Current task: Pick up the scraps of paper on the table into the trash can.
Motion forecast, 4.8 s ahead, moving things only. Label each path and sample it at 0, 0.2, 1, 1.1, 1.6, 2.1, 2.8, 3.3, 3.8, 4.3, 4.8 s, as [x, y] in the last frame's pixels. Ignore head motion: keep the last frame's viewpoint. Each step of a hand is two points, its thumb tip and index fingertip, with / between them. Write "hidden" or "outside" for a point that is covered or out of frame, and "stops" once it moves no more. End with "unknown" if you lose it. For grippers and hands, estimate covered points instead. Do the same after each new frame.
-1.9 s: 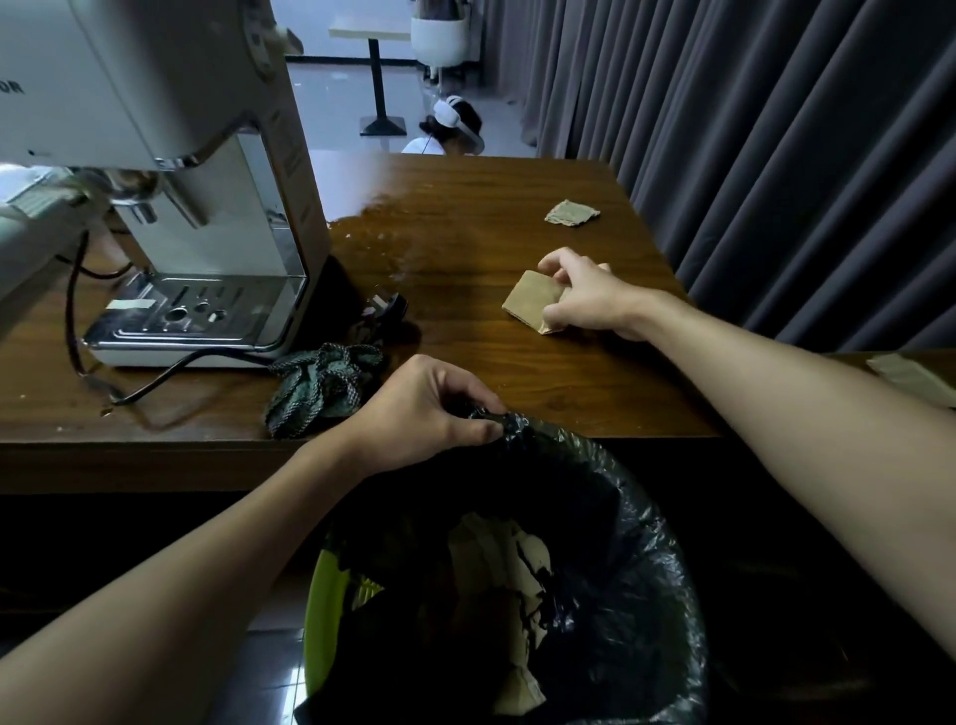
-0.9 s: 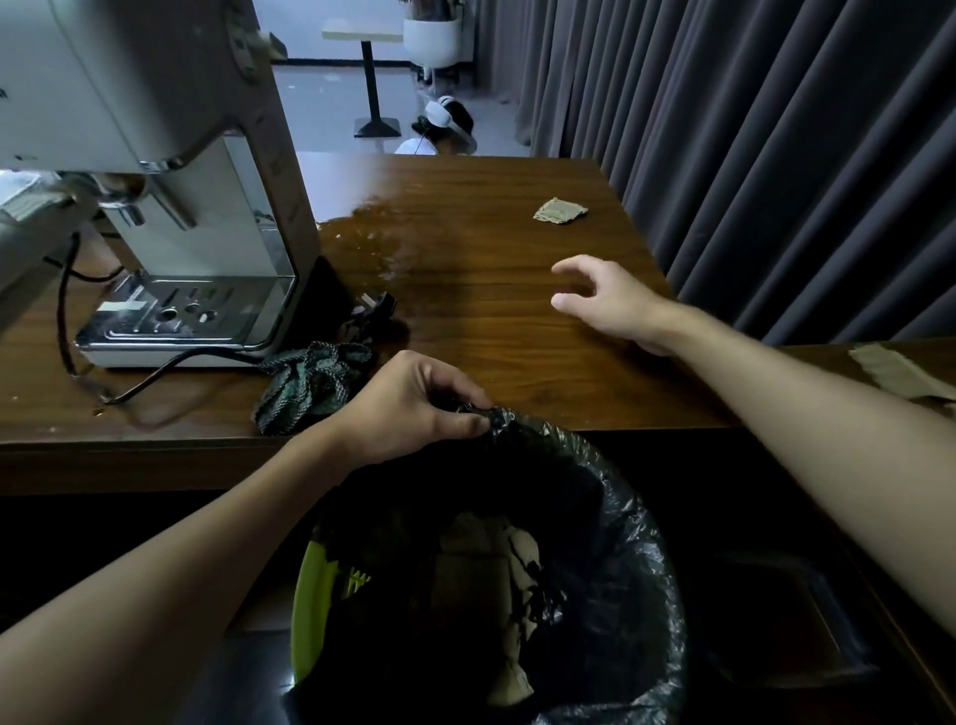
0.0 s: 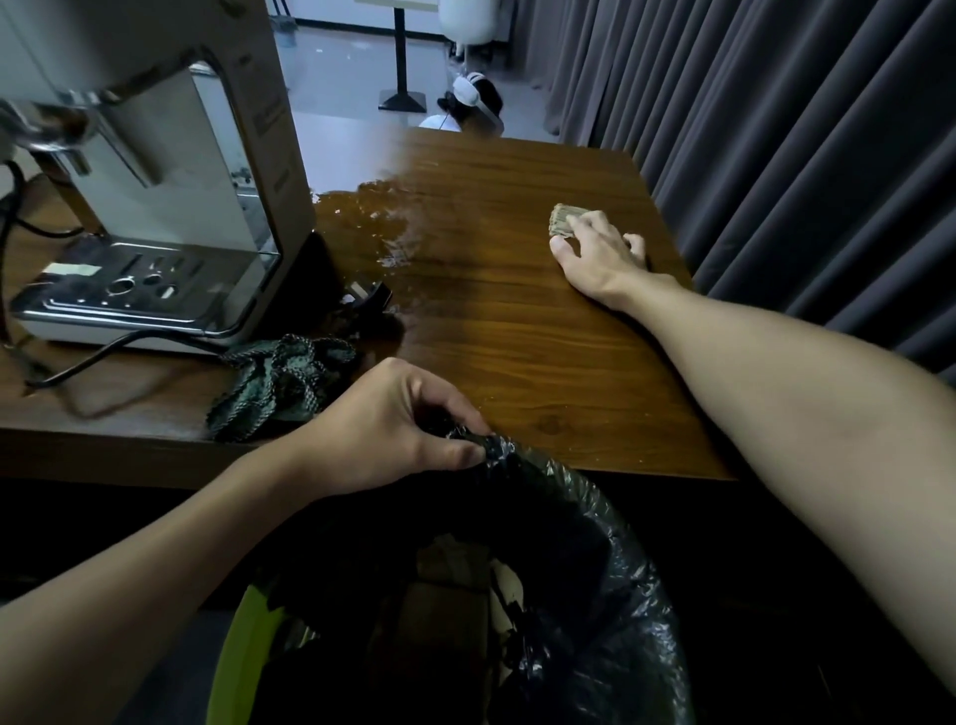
green trash can with black liner: [456, 605] [453, 623] [454, 658] [462, 664] outside outside [714, 678] [703, 678] [690, 688] [686, 707] [691, 701]
small corrugated cardboard scrap: [568, 221] [560, 238] [608, 370] [628, 413] hidden hidden hidden hidden hidden hidden hidden
rectangular cardboard scrap: outside outside outside outside outside outside outside [887, 493] [741, 628] hidden hidden
left hand: [483, 452]/[490, 437] [482, 450]/[488, 435] [477, 456]/[474, 451] [488, 458]/[485, 448] [784, 511]/[792, 496] [802, 528]/[840, 537] [754, 494]/[817, 494] [745, 489]/[787, 482] [748, 497]/[785, 491] [754, 510]/[792, 508] [755, 509]/[788, 509]
right hand: [555, 235]/[569, 223] [553, 248]/[554, 254] [613, 369]/[620, 331] [638, 411]/[632, 364] [927, 636]/[926, 660] outside [919, 471]/outside [891, 496]/[924, 463] [935, 574]/[933, 515] outside outside

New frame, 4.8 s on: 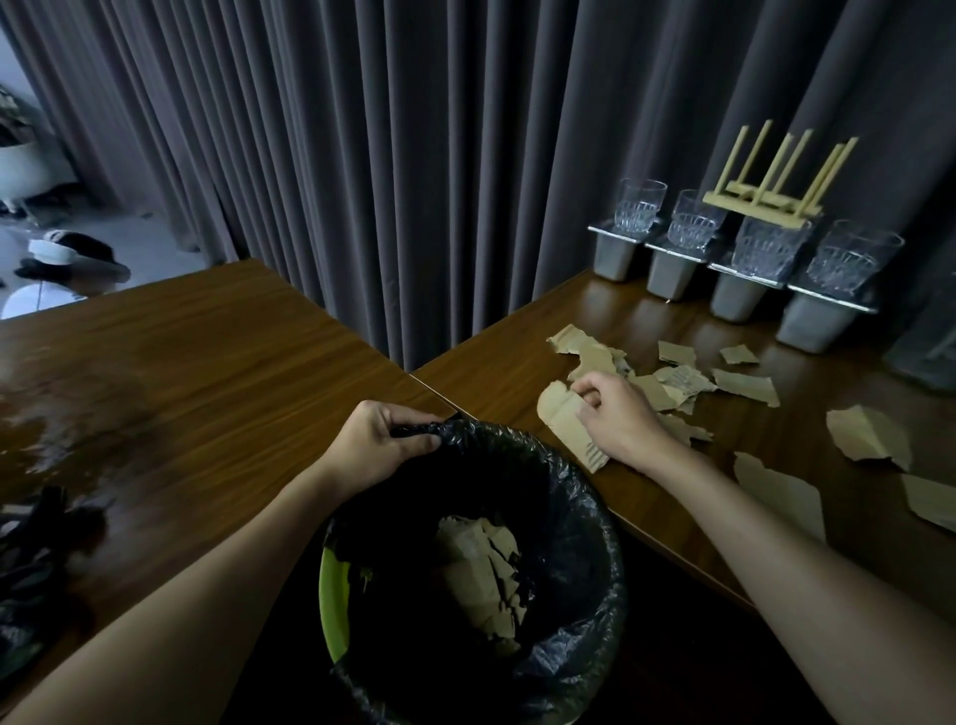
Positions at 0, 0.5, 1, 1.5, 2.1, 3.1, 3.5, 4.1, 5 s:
green trash can with black liner: [472, 571] [473, 571] [473, 568] [474, 573] [473, 571] [474, 564] [468, 572] [539, 621] [572, 658]
torn brown cardboard scrap: [595, 360] [595, 360] [551, 397] [566, 403] [459, 561] hidden hidden hidden hidden
ridged cardboard strip: [572, 339] [572, 339] [572, 339] [572, 339] [572, 339] [550, 386] [511, 506] hidden hidden
ragged cardboard scrap: [683, 429] [683, 429] [683, 429] [683, 429] [683, 429] [683, 429] [683, 429] [661, 443] [667, 454]
left hand: [435, 441]/[449, 428] [438, 440]/[450, 429] [438, 439]/[450, 427] [438, 439]/[450, 426] [438, 436]/[450, 425] [438, 437]/[450, 426] [436, 440]/[446, 429] [517, 478]/[529, 432] [538, 500]/[540, 445]
right hand: [580, 403]/[572, 386] [567, 395]/[577, 359] [566, 393]/[563, 380] [556, 421]/[570, 383] [524, 395]/[522, 375] [560, 391]/[564, 359] [519, 438]/[509, 415] [663, 453]/[645, 430] [659, 467]/[672, 422]

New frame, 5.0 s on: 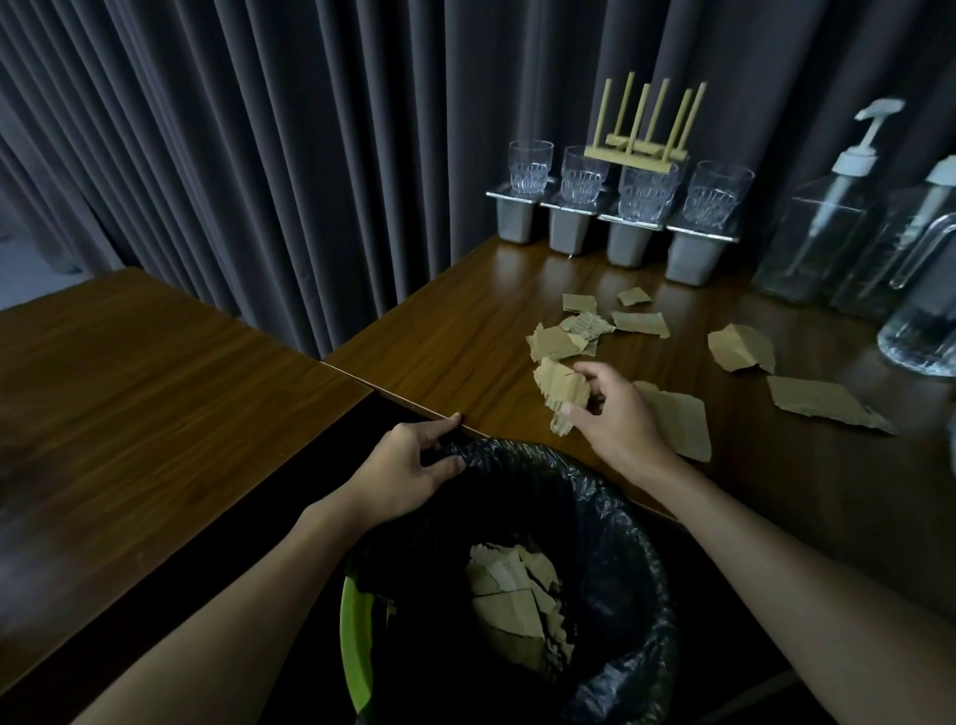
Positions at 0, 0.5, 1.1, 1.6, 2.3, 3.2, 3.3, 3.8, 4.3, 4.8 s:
green trash can with black liner: [508, 592] [531, 598] [550, 605] [530, 606] [539, 602] [542, 621] stops
large flat cardboard scrap: [677, 420] [661, 407] [648, 403] [572, 477] [515, 599] stops
jagged cardboard scrap: [551, 344] [551, 344] [551, 344] [551, 344] [551, 344] [617, 428] [627, 439] hidden hidden hidden
pale corrugated cardboard scrap: [587, 324] [587, 324] [587, 324] [587, 324] [587, 324] [587, 324] [587, 324] [587, 324] [608, 388] [625, 391]
left hand: [459, 457]/[457, 406] [479, 461]/[466, 406] [494, 468]/[493, 413] [490, 460]/[485, 415] [489, 465]/[484, 414] stops
right hand: [566, 406]/[573, 364] [651, 415]/[646, 396] [657, 430]/[671, 377] [613, 447]/[597, 420] [549, 375]/[548, 343] [609, 418]/[618, 385] [626, 416]/[628, 389] [601, 422]/[605, 386] [614, 405]/[622, 388] [647, 408]/[647, 385]

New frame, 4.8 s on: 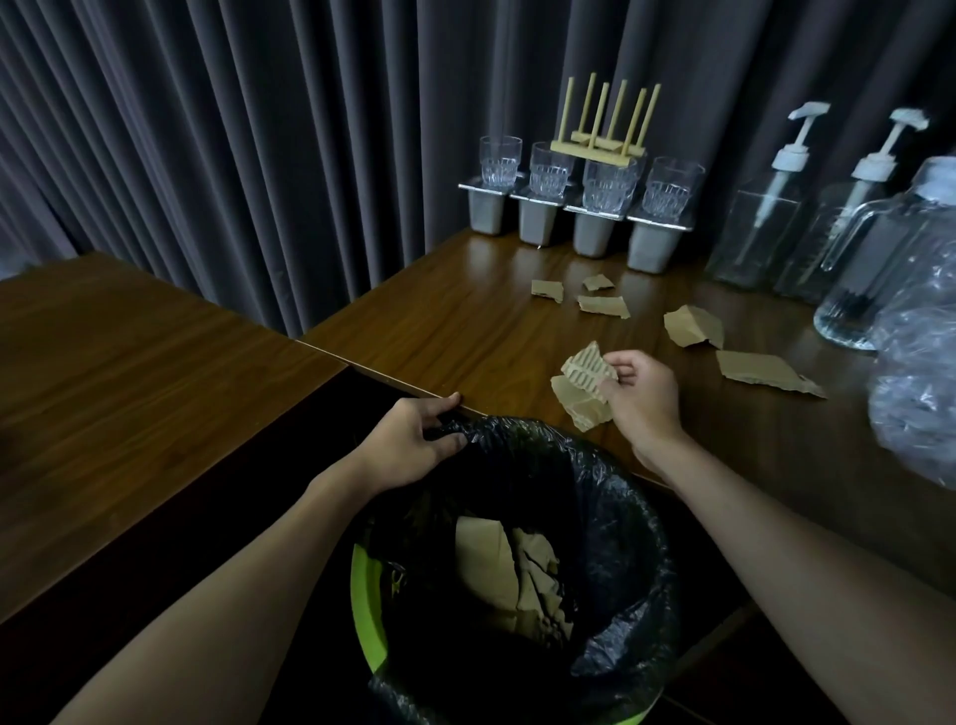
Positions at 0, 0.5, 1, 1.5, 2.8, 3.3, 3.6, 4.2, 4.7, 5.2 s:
green trash can with black liner: [515, 574] [516, 575] [514, 578] [510, 573] [513, 552] [515, 569] [517, 574] [517, 575] [558, 576] [591, 599]
plain cardboard scrap: [580, 404] [586, 398] [591, 399] [502, 520] hidden hidden hidden hidden hidden hidden
small square cardboard scrap: [547, 290] [547, 290] [547, 290] [547, 290] [524, 327] [532, 367] [543, 380] hidden hidden hidden
left hand: [461, 436]/[454, 389] [460, 437]/[454, 389] [460, 437]/[455, 389] [460, 435]/[455, 386] [458, 438]/[456, 388] [461, 437]/[455, 386] [463, 437]/[455, 387] [463, 438]/[462, 398] [539, 428]/[550, 401] [577, 453]/[575, 414]
right hand: [606, 377]/[606, 357] [586, 403]/[583, 389] [577, 418]/[599, 363] [551, 377]/[540, 368] [524, 332]/[528, 307] [536, 377]/[528, 358] [537, 388]/[544, 368] [529, 435]/[516, 395] [571, 432]/[560, 426] [719, 383]/[729, 351]

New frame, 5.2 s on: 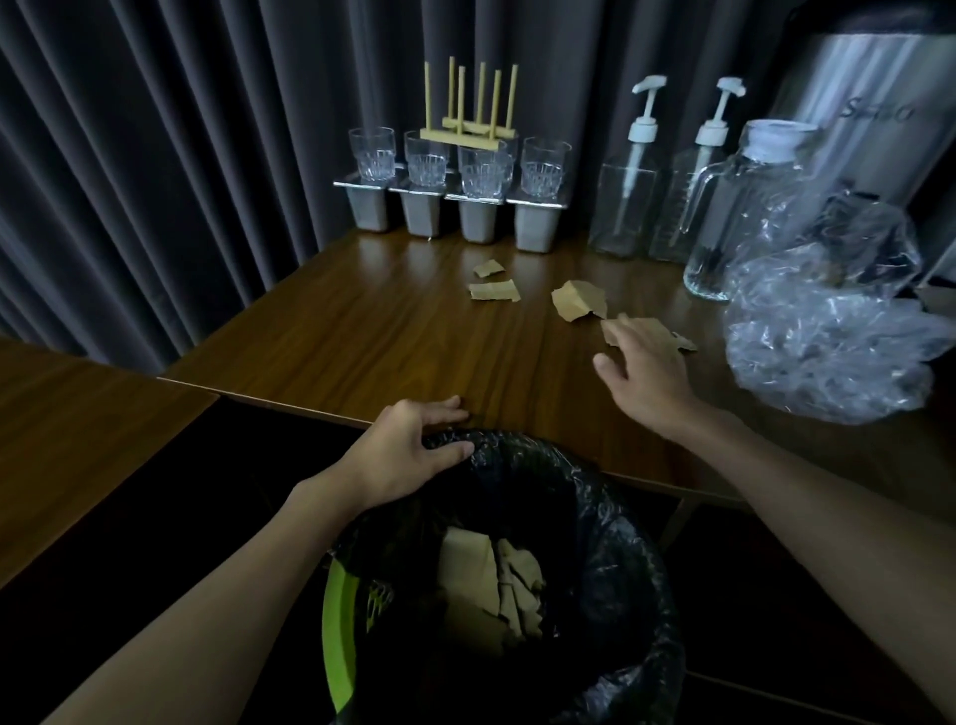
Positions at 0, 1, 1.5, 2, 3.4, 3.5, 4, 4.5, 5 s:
green trash can with black liner: [502, 589] [505, 595] [504, 594] [503, 589] [498, 582] [499, 582] [497, 587] [494, 594] [456, 583]
long tapered cardboard scrap: [645, 333] [564, 382] [576, 381] [525, 463] hidden hidden hidden hidden hidden
bent cardboard scrap: [578, 300] [578, 300] [578, 300] [578, 300] [535, 357] [536, 357] [557, 370] [526, 412] [461, 631]
left hand: [472, 447]/[468, 407] [470, 448]/[470, 418] [469, 446]/[469, 416] [466, 448]/[470, 420] [464, 445]/[470, 418] [464, 445]/[470, 418] [463, 445]/[470, 421] [463, 445]/[472, 424] [439, 440]/[444, 408]
right hand: [600, 354]/[607, 322] [573, 385]/[575, 356] [572, 395]/[591, 354] [533, 424]/[517, 409] [543, 348]/[540, 361] [541, 350]/[539, 364] [551, 374]/[561, 329] [525, 399]/[510, 383] [521, 365]/[522, 339]

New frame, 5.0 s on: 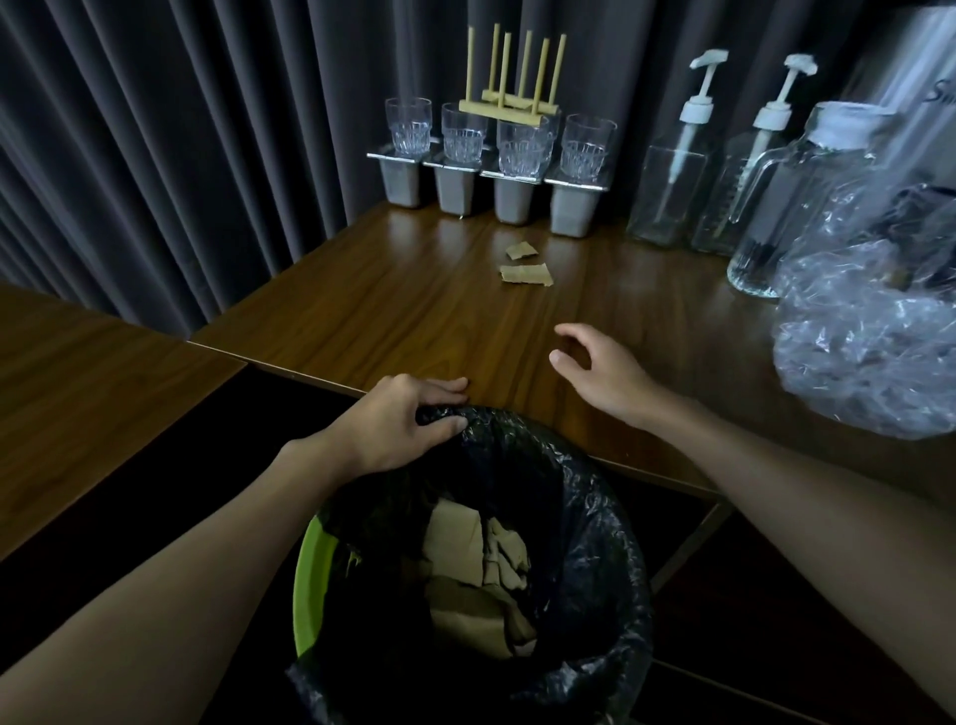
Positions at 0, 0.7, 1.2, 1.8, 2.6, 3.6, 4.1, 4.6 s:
green trash can with black liner: [472, 568] [469, 553] [474, 563] [475, 570] [464, 545] [462, 555] [472, 567] [480, 578]
short cardboard strip: [526, 274] [509, 284] [502, 329] [532, 355] hidden hidden hidden hidden
tiny cardboard scrap: [520, 251] [520, 251] [520, 251] [520, 251] [520, 251] [492, 303] [520, 359] [546, 358]
left hand: [462, 422]/[468, 391] [462, 418]/[469, 392] [461, 422]/[468, 393] [462, 423]/[466, 391] [464, 421]/[471, 393] [461, 422]/[467, 396] [461, 423]/[465, 394] [458, 426]/[471, 414]
right hand: [551, 351]/[552, 324] [522, 295]/[526, 273] [510, 329]/[516, 337] [541, 350]/[538, 331] [507, 283]/[517, 255] [492, 318]/[492, 292] [529, 362]/[521, 355] [536, 381]/[530, 352]

